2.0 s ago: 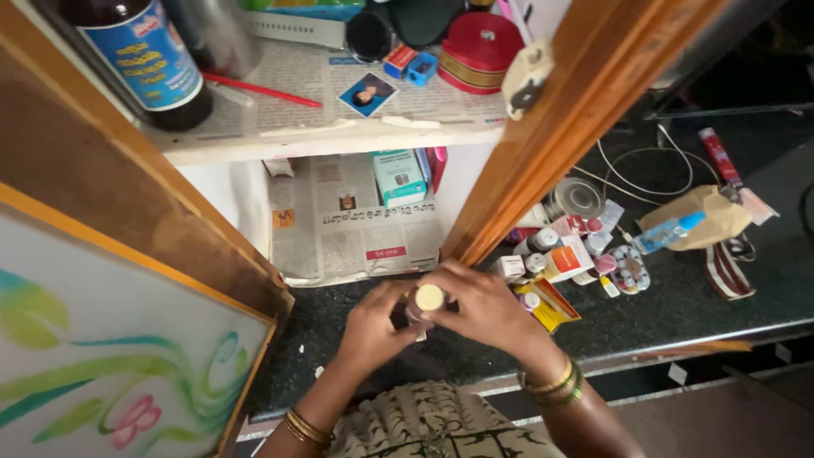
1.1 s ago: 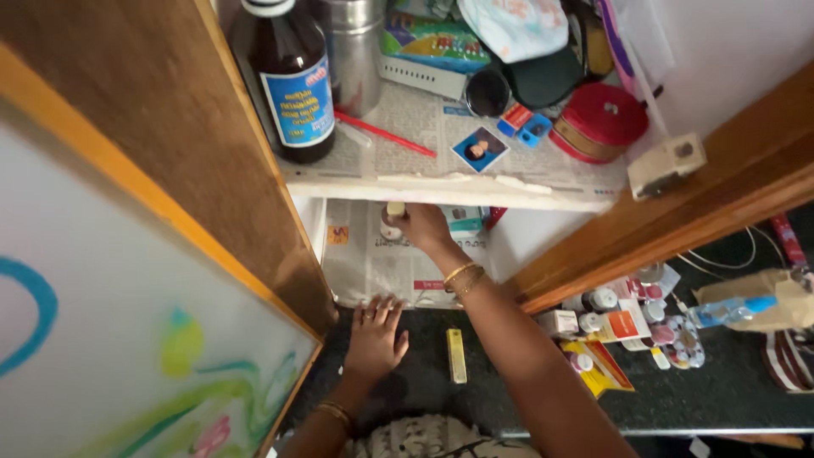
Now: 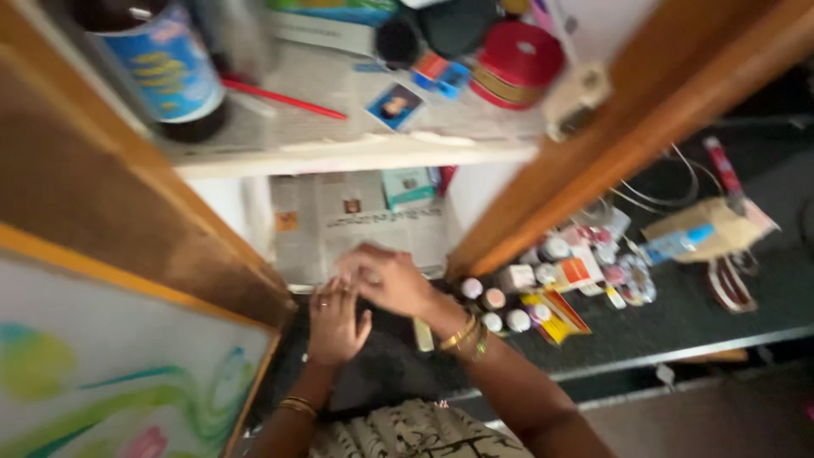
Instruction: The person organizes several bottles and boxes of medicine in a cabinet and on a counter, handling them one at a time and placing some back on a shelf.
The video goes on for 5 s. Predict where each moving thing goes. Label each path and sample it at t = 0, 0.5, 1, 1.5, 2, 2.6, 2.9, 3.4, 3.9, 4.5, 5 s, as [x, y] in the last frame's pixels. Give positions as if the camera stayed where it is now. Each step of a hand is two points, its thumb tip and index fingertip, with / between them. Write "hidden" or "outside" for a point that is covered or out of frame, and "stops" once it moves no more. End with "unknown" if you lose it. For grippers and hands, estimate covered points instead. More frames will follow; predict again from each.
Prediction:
dark syrup bottle with pale pink cap: [471, 291] [471, 291] [471, 291] [468, 295] [470, 300] [406, 290] [345, 281] [321, 235] hidden hidden hidden
syrup bottle with white label and clear cap: [552, 249] [552, 249] [552, 249] [540, 250] [548, 245] [534, 313] [409, 284] [360, 215] hidden hidden hidden
left hand: [369, 312]/[354, 279] [448, 325]/[430, 282] [467, 315]/[457, 278] [468, 309]/[454, 278] [474, 312]/[458, 281] [419, 300]/[395, 277] [363, 287]/[334, 264] [338, 243]/[311, 225] [330, 171]/[318, 163] [328, 171]/[321, 169] [353, 259]/[339, 243]
right hand: [355, 280]/[344, 265] [547, 318]/[542, 304] [595, 269]/[594, 254] [536, 260]/[543, 225] [553, 258]/[558, 233] [544, 331]/[549, 274] [410, 304]/[409, 251] [355, 228]/[361, 180] [347, 167]/[360, 142] [340, 166]/[351, 149] [402, 361]/[380, 327]

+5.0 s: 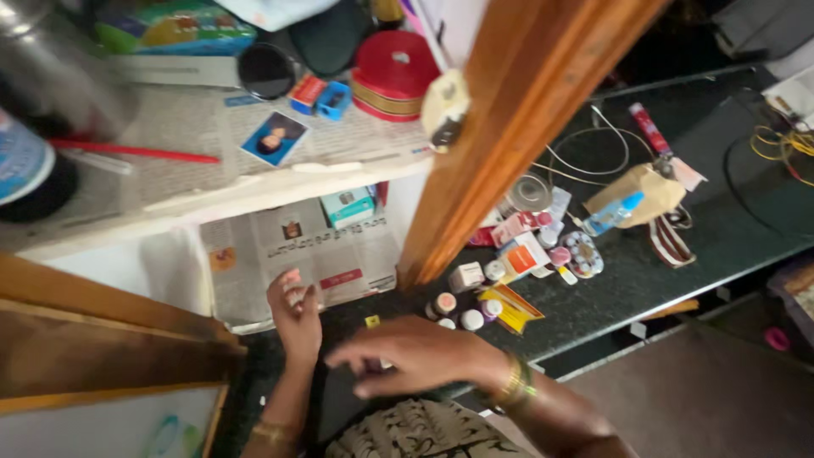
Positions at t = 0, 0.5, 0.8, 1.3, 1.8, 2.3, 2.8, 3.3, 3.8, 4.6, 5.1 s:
orange and white medicine box: [518, 260] [518, 260] [518, 260] [518, 260] [514, 264] [532, 274] [333, 285] [217, 224] stops
white and blue medicine box: [534, 249] [534, 249] [534, 249] [534, 249] [533, 261] [565, 261] [441, 333] [363, 315] [375, 304] [345, 300] [299, 281]
left hand: [310, 291]/[293, 278] [431, 321]/[432, 308] [466, 331]/[465, 315] [517, 305]/[515, 261] [517, 283]/[515, 252] [541, 296]/[537, 257] [341, 305]/[310, 276] [232, 226]/[192, 220] [218, 195]/[184, 201] [317, 305]/[310, 279] [318, 304]/[283, 265]
right hand: [363, 397]/[336, 366] [557, 292]/[557, 269] [547, 275]/[545, 227] [547, 276]/[524, 233] [546, 284]/[534, 235] [579, 291]/[579, 233] [465, 367]/[445, 301] [376, 343]/[359, 287] [388, 329]/[376, 274] [356, 326]/[348, 272] [313, 301]/[292, 257]

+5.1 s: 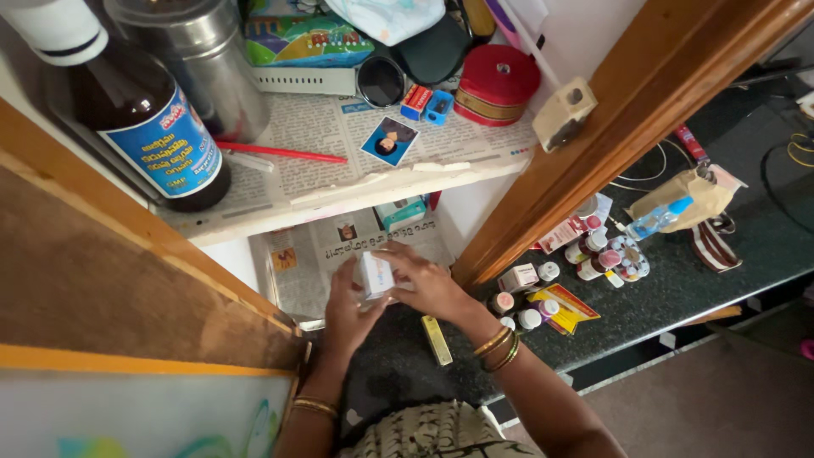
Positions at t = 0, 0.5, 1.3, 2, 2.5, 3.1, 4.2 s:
white and blue medicine box: [375, 275] [334, 233] hidden hidden [341, 220] stops
small white and pink medicine box: [519, 277] [519, 277] [519, 277] [519, 277] [519, 277] [530, 277] [548, 253]
small brown bottle with peach cap: [501, 303] [501, 303] [501, 303] [501, 303] [501, 303] [501, 303] [487, 312]
left hand: [390, 298]/[357, 260] [346, 242]/[314, 229] [363, 235]/[352, 224] [357, 247]/[345, 239] [449, 310]/[443, 296] [500, 325]/[499, 286] [495, 324]/[487, 299]
right hand: [392, 292]/[375, 251] [406, 287]/[403, 233] [426, 292]/[424, 247] [439, 308]/[432, 277] [553, 307]/[546, 297] [543, 288]/[535, 259] [568, 267]/[563, 238]

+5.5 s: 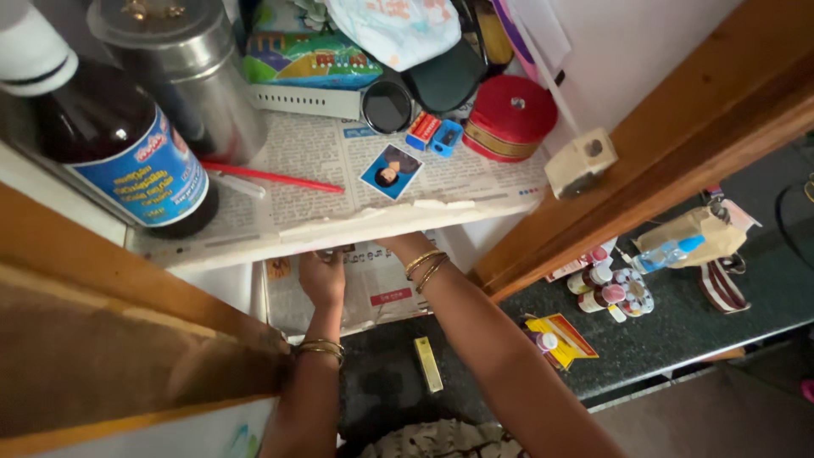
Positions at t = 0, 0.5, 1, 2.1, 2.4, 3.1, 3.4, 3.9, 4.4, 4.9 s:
small brown bottle with peach cap: [326, 253] hidden hidden [331, 227] stops
white tube with green cap: hidden hidden hidden hidden hidden [591, 249] [572, 363] [561, 361] [566, 373] [555, 368]
left hand: [340, 247]/[323, 239] [344, 252]/[337, 248] [363, 266]/[335, 237] [422, 336]/[411, 307] [412, 349]/[395, 325] [478, 355]/[467, 317] [573, 415]/[567, 358] [565, 409]/[546, 337] [531, 429]/[551, 359] [509, 435]/[534, 355]
right hand: [359, 217]/[356, 214] [369, 221]/[367, 214] [352, 249]/[348, 226] [522, 264]/[516, 235] [497, 243]/[489, 227] [609, 252]/[625, 221] [577, 368]/[588, 318] [575, 364]/[574, 310] [640, 346]/[595, 281] [628, 337]/[590, 274]

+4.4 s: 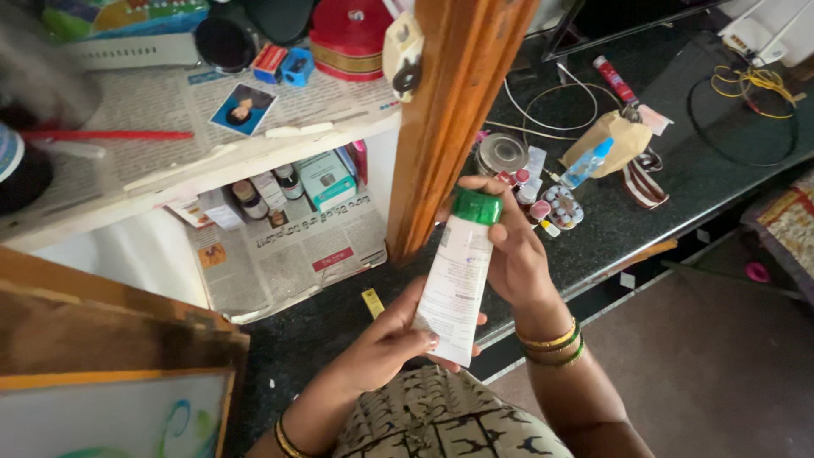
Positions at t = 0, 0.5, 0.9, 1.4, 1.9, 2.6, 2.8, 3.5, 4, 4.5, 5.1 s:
white tube with green cap: [458, 276] [440, 275] [395, 276] [379, 303] [372, 307] [361, 259] [342, 252] [336, 176] [339, 172] [340, 170] [332, 169]
left hand: [432, 334]/[449, 269] [407, 341]/[427, 266] [333, 266]/[343, 231] [329, 255]/[361, 226] [323, 237]/[361, 219] [362, 290]/[378, 275] [353, 271]/[354, 263] [334, 164]/[324, 165] [351, 175]/[321, 160] [346, 181]/[328, 166] [342, 240]/[327, 215]
right hand: [499, 227]/[466, 181] [489, 221]/[460, 175] [449, 302]/[450, 253] [405, 351]/[416, 290] [395, 358]/[412, 288] [403, 275]/[374, 297] [386, 273]/[366, 300] [437, 276]/[426, 260] [428, 279]/[419, 260] [434, 277]/[427, 262] [447, 220]/[434, 199]

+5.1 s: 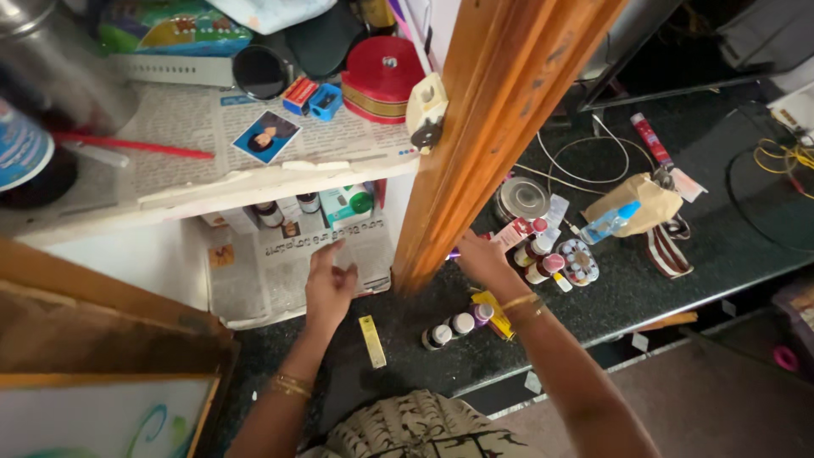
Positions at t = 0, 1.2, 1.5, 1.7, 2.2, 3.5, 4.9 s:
red and purple tube: [466, 248] [444, 333] [343, 277] [327, 251] [333, 208] [338, 211] [333, 202]
left hand: [352, 269]/[341, 243] [434, 359]/[446, 345] [342, 292]/[350, 283] [325, 263]/[334, 257] [333, 212]/[332, 200] [352, 228]/[326, 209] [367, 293]/[359, 281]
right hand: [461, 261]/[451, 237] [461, 294]/[464, 289] [478, 264]/[486, 233] [447, 255]/[476, 206] [443, 254]/[458, 218] [443, 253]/[456, 228] [529, 262]/[536, 241]

